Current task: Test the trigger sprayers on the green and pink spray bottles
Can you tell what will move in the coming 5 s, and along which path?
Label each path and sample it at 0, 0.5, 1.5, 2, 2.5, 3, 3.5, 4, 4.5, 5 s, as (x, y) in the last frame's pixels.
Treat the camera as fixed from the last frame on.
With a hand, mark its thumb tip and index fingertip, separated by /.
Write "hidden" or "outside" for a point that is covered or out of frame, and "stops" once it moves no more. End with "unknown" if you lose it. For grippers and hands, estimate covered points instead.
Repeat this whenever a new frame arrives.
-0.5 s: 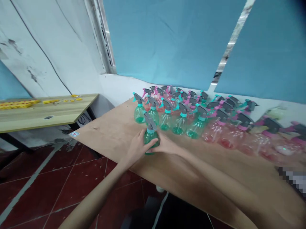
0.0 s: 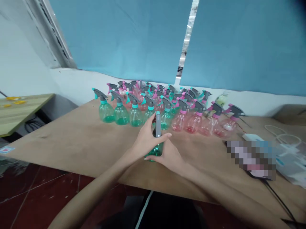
green spray bottle: (155, 142) (160, 140) (158, 133) (160, 131) stops
left hand: (168, 136)/(156, 114) (165, 132)/(170, 119) (162, 129)/(168, 125) (165, 129)/(169, 126) (166, 127)/(170, 123) (167, 128)/(171, 123) (168, 127)/(170, 123) (168, 127)/(169, 123) (167, 127)/(168, 125) (167, 127)/(173, 120)
right hand: (148, 157)/(156, 133) (165, 154)/(165, 136) (172, 152)/(170, 138) (173, 152)/(171, 138) stops

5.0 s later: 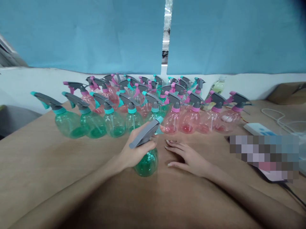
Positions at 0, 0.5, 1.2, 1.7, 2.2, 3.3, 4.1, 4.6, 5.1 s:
left hand: (156, 142)/(163, 129) (160, 143)/(162, 131) (162, 144)/(163, 134) (159, 144)/(162, 139) (158, 145)/(161, 141) (159, 144)/(162, 139) (159, 143)/(163, 134) (159, 142)/(166, 130) (155, 141)/(161, 134)

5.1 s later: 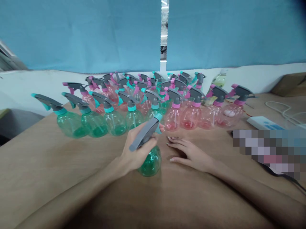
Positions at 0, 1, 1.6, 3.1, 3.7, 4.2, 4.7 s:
green spray bottle: (148, 156) (149, 155) (149, 154) (150, 153) (149, 154) (151, 155) (144, 161)
left hand: (155, 137)/(161, 130) (159, 137)/(164, 123) (160, 141)/(164, 119) (156, 142)/(163, 131) (161, 143)/(166, 124) (167, 154)/(163, 117) (153, 170)/(148, 141)

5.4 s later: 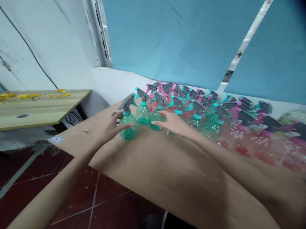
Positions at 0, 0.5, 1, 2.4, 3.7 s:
green spray bottle: (128, 124) (125, 112) (127, 111) (132, 111) (165, 112)
green spray bottle: (143, 113) (143, 113) (143, 114) (146, 115) (213, 154)
left hand: (132, 124)/(129, 115) (128, 111)/(124, 104) (131, 111)/(125, 104) (134, 112)/(128, 102) (232, 139)/(234, 129)
right hand: (153, 123)/(157, 113) (136, 111)/(145, 102) (139, 111)/(146, 102) (141, 114)/(148, 104) (210, 160)/(217, 146)

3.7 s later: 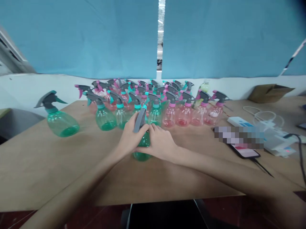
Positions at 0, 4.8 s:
green spray bottle: (142, 141) (151, 134)
left hand: (146, 124)/(148, 115) (158, 122)/(161, 119)
right hand: (132, 149)/(145, 133) (161, 142)/(158, 133)

